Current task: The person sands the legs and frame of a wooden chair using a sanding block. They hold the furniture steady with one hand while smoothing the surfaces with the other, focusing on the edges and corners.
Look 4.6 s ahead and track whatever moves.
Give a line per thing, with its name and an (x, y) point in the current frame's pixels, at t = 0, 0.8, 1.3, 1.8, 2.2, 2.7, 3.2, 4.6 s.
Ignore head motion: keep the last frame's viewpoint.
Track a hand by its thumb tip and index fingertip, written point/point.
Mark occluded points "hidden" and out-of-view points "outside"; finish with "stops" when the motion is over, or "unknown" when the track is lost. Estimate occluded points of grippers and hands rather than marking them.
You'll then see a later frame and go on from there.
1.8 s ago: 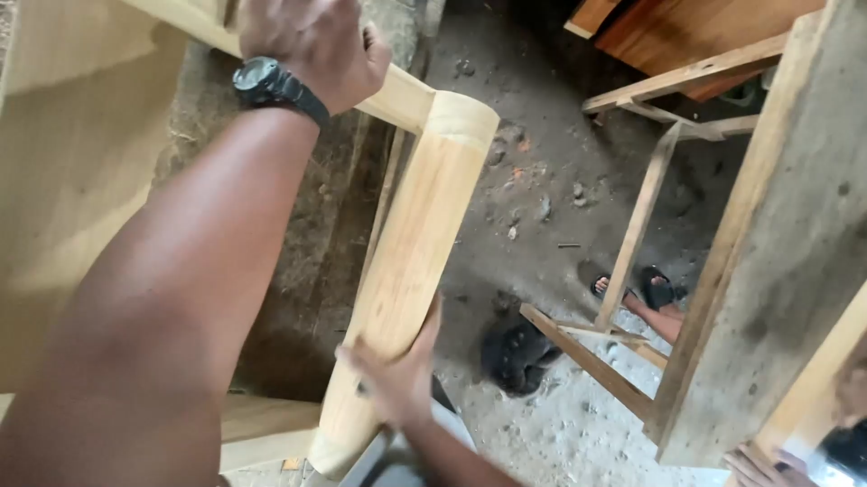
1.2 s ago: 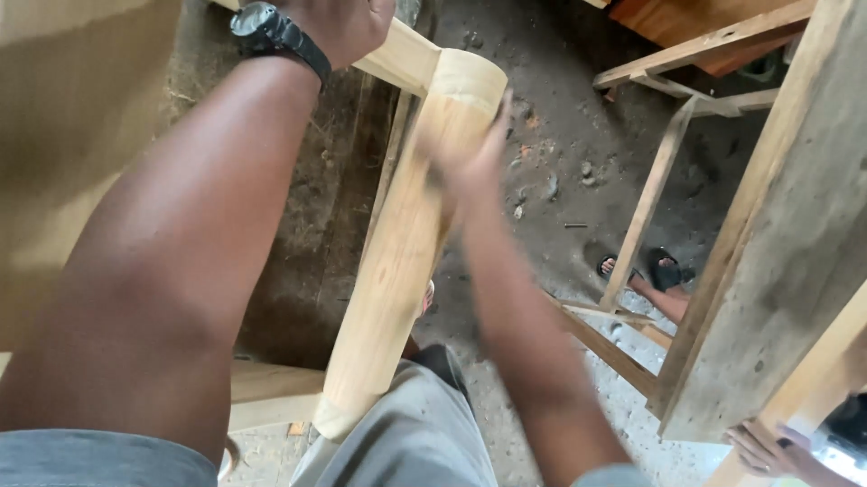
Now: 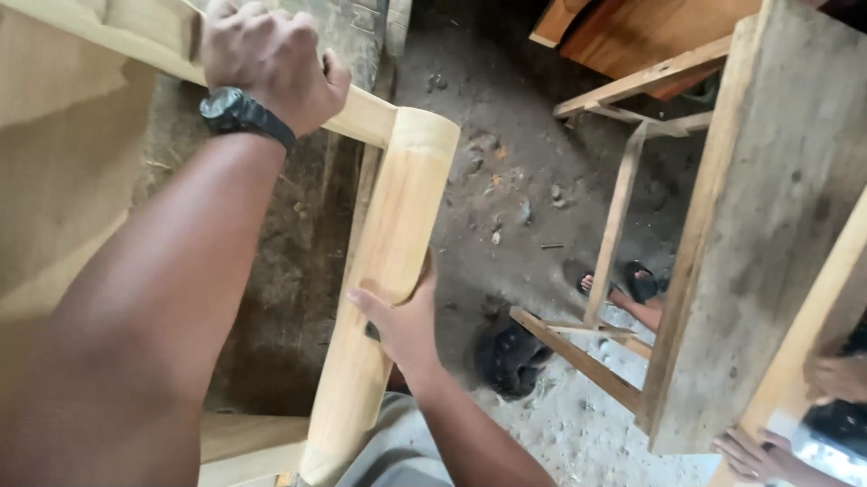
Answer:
small dark sanding block: (378, 329) (408, 230) (377, 311) (368, 351) (384, 312) (372, 334) (382, 307) (391, 276)
right hand: (363, 257)/(429, 226) (387, 191)/(466, 150) (360, 247)/(444, 212) (354, 285)/(434, 246) (368, 249)/(443, 213) (359, 268)/(428, 236) (357, 257)/(437, 217) (367, 229)/(445, 200)

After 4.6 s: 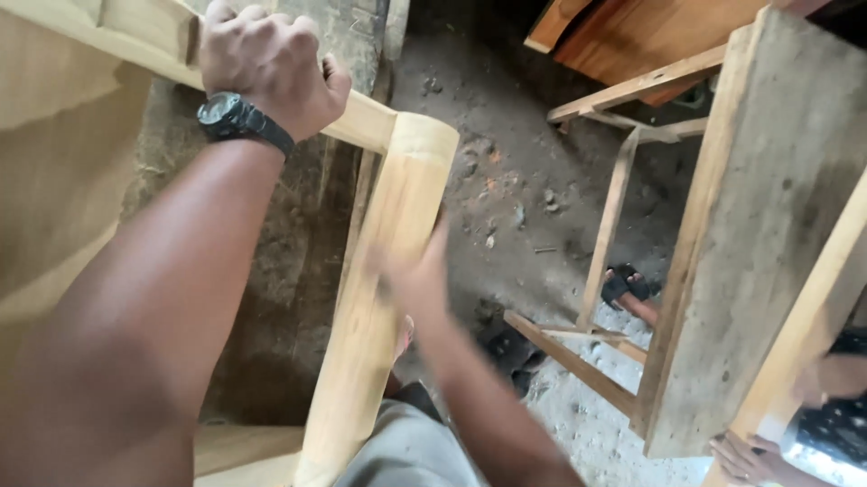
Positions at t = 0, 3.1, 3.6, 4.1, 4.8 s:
small dark sanding block: (392, 287) (415, 173) (416, 197) (405, 224) (401, 254)
right hand: (368, 239)/(446, 210) (397, 141)/(479, 113) (401, 156)/(481, 121) (388, 183)/(471, 143) (370, 211)/(465, 174)

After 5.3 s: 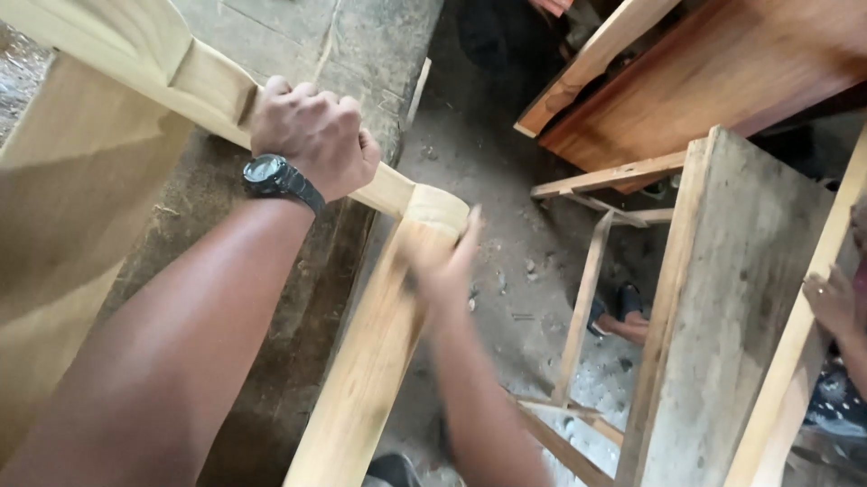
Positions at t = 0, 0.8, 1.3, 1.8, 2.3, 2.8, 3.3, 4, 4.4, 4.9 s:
small dark sanding block: (417, 280) (365, 410) (373, 397) (369, 422) (390, 363) (396, 347) (412, 316) (429, 253) (435, 219) (442, 213)
right hand: (405, 245)/(478, 209) (346, 369)/(435, 331) (361, 351)/(405, 317) (353, 376)/(412, 326) (378, 308)/(446, 278) (386, 311)/(454, 268) (400, 270)/(434, 254) (425, 219)/(481, 193) (420, 172)/(494, 159) (434, 164)/(502, 163)

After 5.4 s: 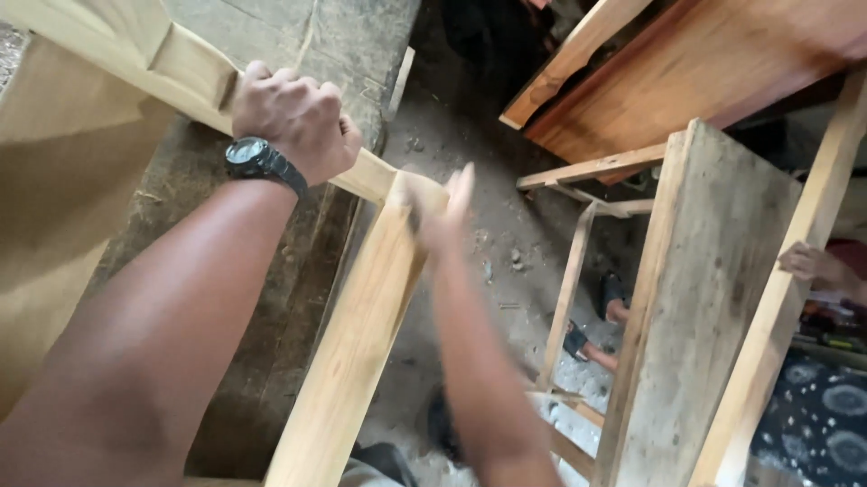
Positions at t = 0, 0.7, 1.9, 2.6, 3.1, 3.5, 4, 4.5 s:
small dark sanding block: (419, 219) (366, 358) (418, 230) (376, 346) (381, 325) (341, 414) (361, 388) (383, 339)
right hand: (424, 179)/(472, 169) (357, 300)/(417, 283) (417, 195)/(470, 175) (364, 296)/(434, 272) (366, 279)/(435, 251) (324, 363)/(396, 329) (359, 331)/(375, 325) (421, 272)/(405, 261)

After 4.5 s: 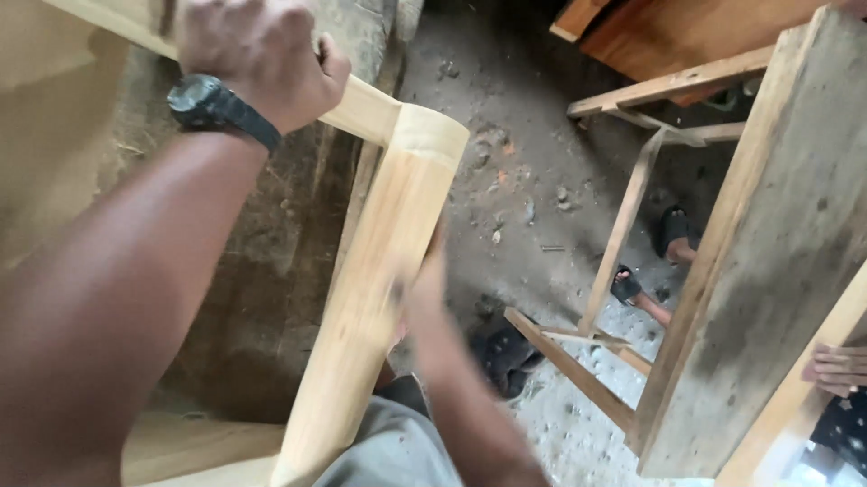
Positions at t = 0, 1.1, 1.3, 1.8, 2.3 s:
small dark sanding block: (401, 292) (446, 136) (382, 327) (398, 287) (419, 233)
left hand: (326, 35)/(286, 53) (326, 22)/(297, 34) (326, 35)/(294, 41) stops
right hand: (439, 220)/(424, 206) (456, 78)/(497, 66) (373, 291)/(399, 258) (392, 256)/(420, 229) (455, 166)/(409, 167)

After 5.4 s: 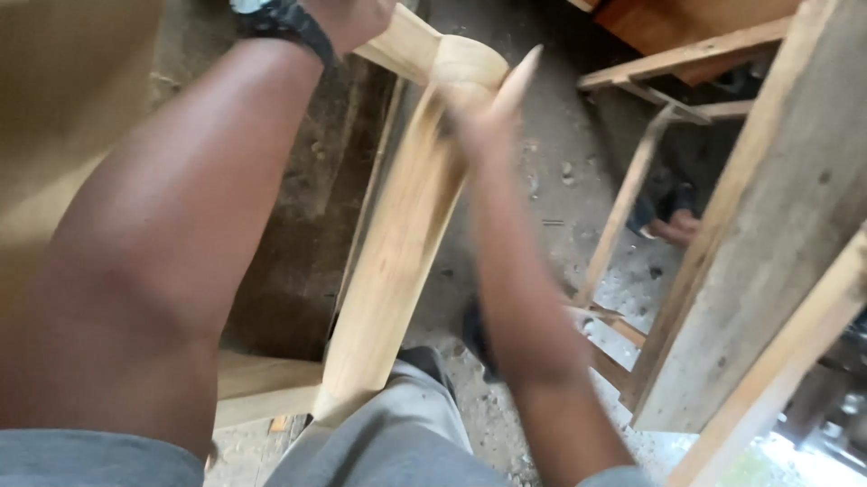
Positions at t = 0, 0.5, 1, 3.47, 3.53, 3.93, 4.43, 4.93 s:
small dark sanding block: (452, 127) (454, 121) (460, 97) (450, 130) (466, 90) (510, 157) (624, 113) outside
right hand: (426, 105)/(529, 73) (429, 99)/(523, 65) (438, 57)/(530, 40) (463, 69)/(513, 68) (486, 13)/(500, 43) (546, 100)/(512, 144) (617, 109)/(615, 92) outside

